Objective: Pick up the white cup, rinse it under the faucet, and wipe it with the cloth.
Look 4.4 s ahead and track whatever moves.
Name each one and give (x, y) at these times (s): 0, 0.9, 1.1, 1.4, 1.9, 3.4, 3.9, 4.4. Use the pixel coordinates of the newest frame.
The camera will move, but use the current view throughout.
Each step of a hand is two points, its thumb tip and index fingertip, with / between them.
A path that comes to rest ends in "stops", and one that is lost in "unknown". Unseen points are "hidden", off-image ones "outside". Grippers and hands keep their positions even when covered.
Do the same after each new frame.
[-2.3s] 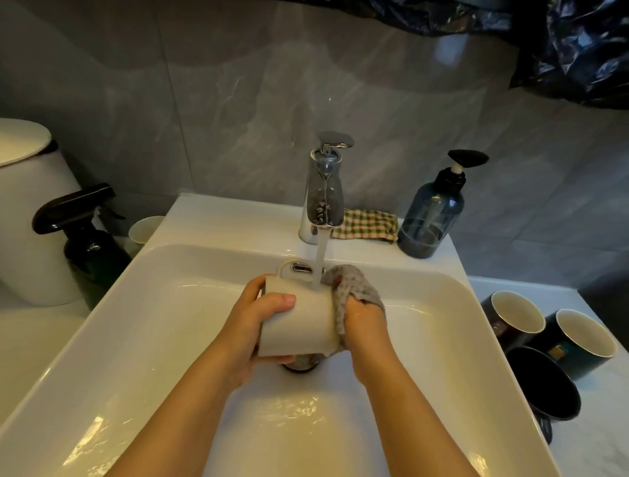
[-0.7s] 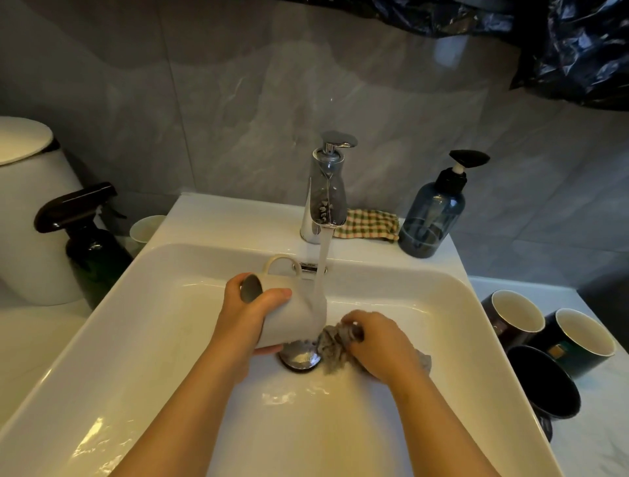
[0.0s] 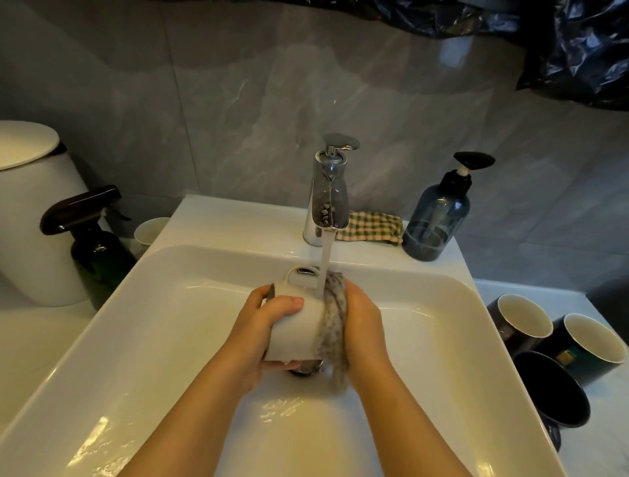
white ceramic cup: (298, 323) (309, 327) (296, 298) (298, 317) (310, 319) (296, 309) (292, 306) (296, 302)
grey dotted cloth: (334, 325) (332, 374) (325, 355) (342, 317) (341, 340) hidden hidden hidden
left hand: (302, 302)/(296, 286) (302, 310)/(315, 283) (280, 269)/(282, 267) (283, 274)/(316, 293) (301, 285)/(307, 291) (280, 278)/(294, 288) (274, 276)/(289, 284) (261, 257)/(296, 266)
right hand: (332, 272)/(317, 270) (340, 283)/(317, 289) (337, 278)/(325, 269) (360, 271)/(348, 271) (336, 266)/(349, 278) (297, 354)/(279, 317) (288, 350)/(274, 321) (290, 312)/(278, 288)

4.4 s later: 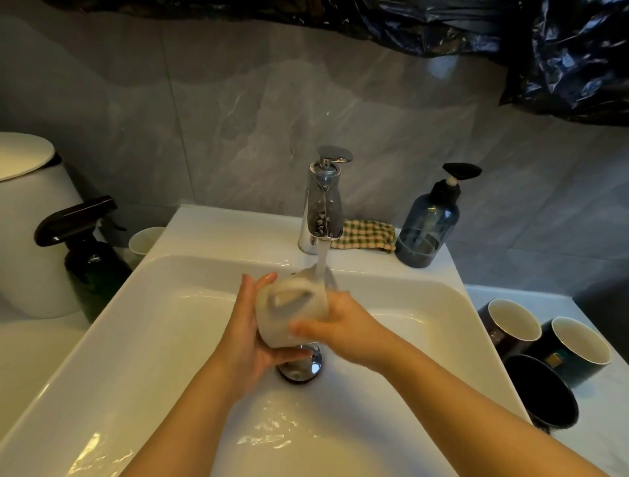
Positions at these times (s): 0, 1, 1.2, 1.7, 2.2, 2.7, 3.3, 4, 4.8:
white ceramic cup: (292, 310) (299, 310) (304, 321) (310, 318) (289, 320) (285, 322) (289, 327) (297, 317) (274, 303)
grey dotted cloth: hidden hidden hidden hidden hidden hidden hidden (339, 320) (293, 319)
left hand: (258, 266)/(292, 274) (274, 279)/(290, 275) (284, 285)/(282, 264) (288, 294)/(291, 276) (266, 282)/(288, 290) (266, 290)/(294, 302) (273, 291)/(300, 310) (266, 282)/(274, 278) (249, 280)/(279, 286)
right hand: (287, 320)/(275, 296) (283, 323)/(282, 305) (300, 293)/(286, 290) (310, 292)/(297, 281) (273, 357)/(258, 325) (276, 364)/(273, 329) (260, 353)/(256, 327) (337, 285)/(317, 291) (279, 324)/(283, 288)

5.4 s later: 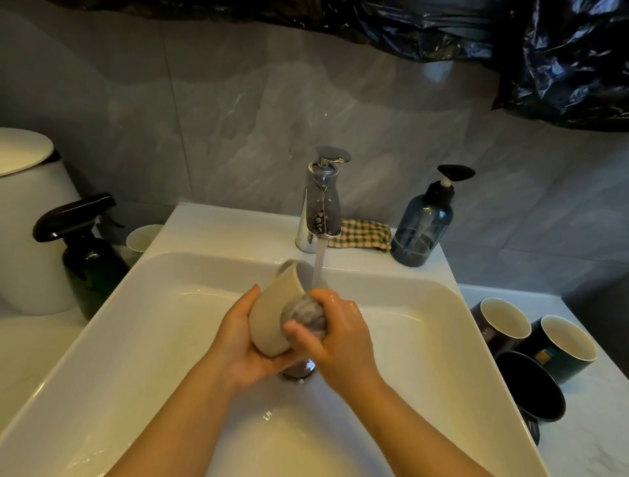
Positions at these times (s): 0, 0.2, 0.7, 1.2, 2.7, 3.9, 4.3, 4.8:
white ceramic cup: (277, 309) (302, 303) (304, 312) (297, 314) (295, 315) (294, 337) (335, 419) (378, 432)
grey dotted cloth: (304, 315) (336, 278) (326, 281) (329, 283) (352, 346) (356, 433) (400, 432) (463, 445)
left hand: (265, 285)/(302, 301) (301, 287)/(288, 270) (293, 284)/(290, 285) (276, 282)/(303, 306) (298, 288)/(270, 275) (269, 321)/(299, 340) (349, 372)/(322, 361) (280, 355)/(279, 358)
right hand: (278, 318)/(295, 305) (332, 249)/(331, 263) (327, 259)/(325, 277) (304, 285)/(308, 269) (360, 319)/(343, 303) (342, 352)/(334, 394) (351, 347)/(360, 387) (342, 373)/(376, 375)

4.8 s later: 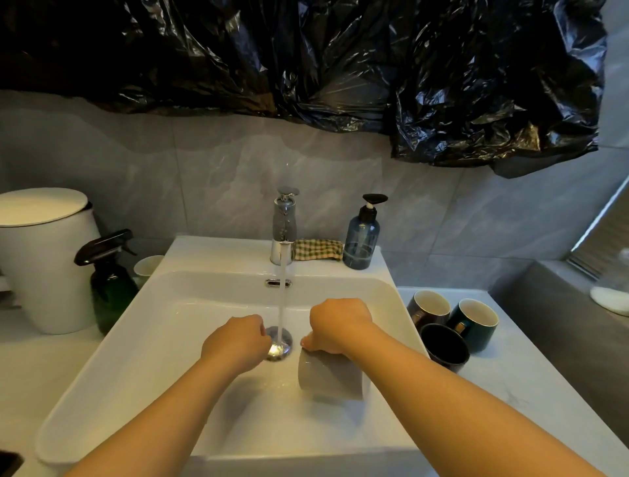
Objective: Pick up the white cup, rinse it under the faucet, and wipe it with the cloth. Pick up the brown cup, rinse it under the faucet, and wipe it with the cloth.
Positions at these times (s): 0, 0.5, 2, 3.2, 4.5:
white ceramic cup: (330, 372) (370, 330) (499, 369) (493, 371) (493, 371)
brown ceramic cup: (429, 309) (429, 309) (429, 309) (429, 297) (289, 306)
grey dotted cloth: (374, 357) (413, 353) (545, 374) (478, 321) (323, 315)
left hand: (260, 330)/(260, 335) (337, 289)/(338, 294) (493, 368)/(482, 348) (419, 302)/(428, 309) (275, 305)/(281, 317)
right hand: (303, 333)/(326, 332) (395, 291)/(417, 329) (524, 351)/(525, 350) (472, 313)/(468, 303) (319, 293)/(322, 286)

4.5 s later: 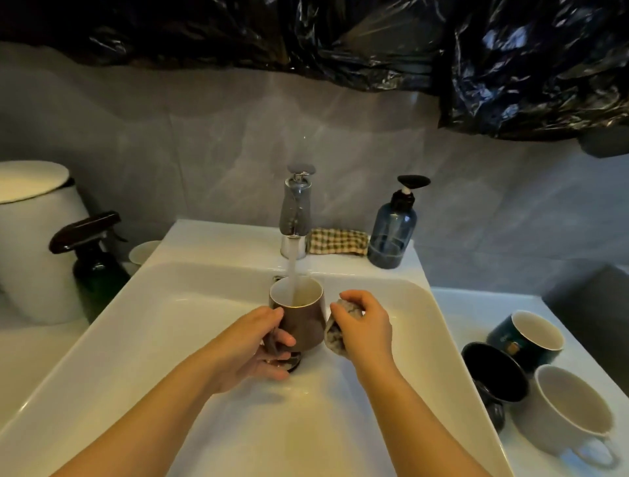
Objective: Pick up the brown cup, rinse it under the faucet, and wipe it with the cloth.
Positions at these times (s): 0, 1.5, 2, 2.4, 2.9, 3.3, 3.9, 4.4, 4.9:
brown ceramic cup: (298, 314) (289, 299) (295, 310) (292, 316) (297, 324) (293, 324) (280, 301) (263, 288) (289, 298)
grey dotted cloth: (340, 328) (350, 335) (351, 327) (339, 332) (347, 345) (345, 355) (338, 368) (346, 364) (339, 330)
left hand: (281, 312)/(287, 327) (278, 317)/(286, 330) (289, 327)/(280, 347) (264, 303)/(266, 330) (268, 306)/(268, 334) (268, 308)/(267, 336) (278, 310)/(263, 332) (254, 351)/(247, 342) (271, 284)/(267, 313)
right hand: (336, 299)/(340, 290) (359, 301)/(353, 308) (362, 304)/(352, 305) (334, 315)/(353, 314) (354, 297)/(349, 302) (339, 334)/(366, 287) (341, 349)/(354, 343) (346, 340)/(348, 337) (361, 307)/(358, 310)

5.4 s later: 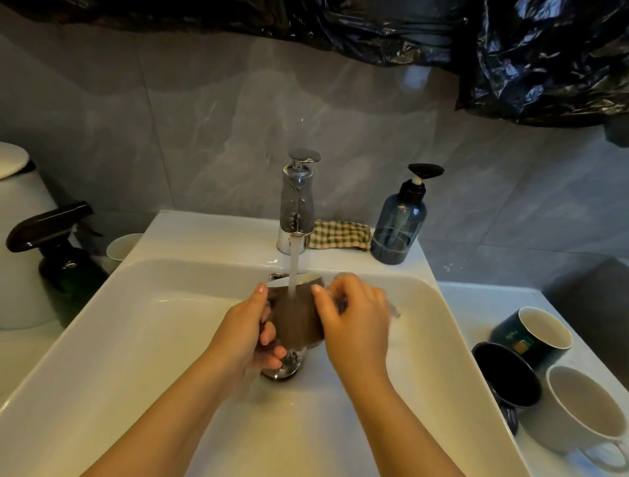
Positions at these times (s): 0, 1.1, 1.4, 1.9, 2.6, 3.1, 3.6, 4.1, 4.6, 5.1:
brown ceramic cup: (296, 313) (290, 312) (288, 314) (288, 317) (294, 320) (284, 316) (284, 326) (285, 321) (281, 317) (291, 321)
grey dotted cloth: (341, 303) (305, 318) (303, 316) (302, 320) (301, 325) (297, 335) (316, 337) (316, 338) (307, 334) (313, 327)
left hand: (266, 280)/(266, 319) (276, 289)/(273, 332) (267, 284)/(265, 295) (279, 282)/(285, 290) (265, 281)/(268, 298) (257, 279)/(264, 288) (262, 286)/(265, 280) (271, 280)/(291, 294) (268, 285)/(295, 295) (322, 319)/(294, 287)
right hand: (313, 284)/(322, 299) (313, 273)/(308, 272) (313, 283)/(305, 286) (319, 290)/(308, 269) (321, 279)/(315, 272) (313, 285)/(309, 280) (319, 293)/(305, 297) (329, 295)/(309, 296) (343, 288)/(316, 276) (343, 290)/(322, 299)

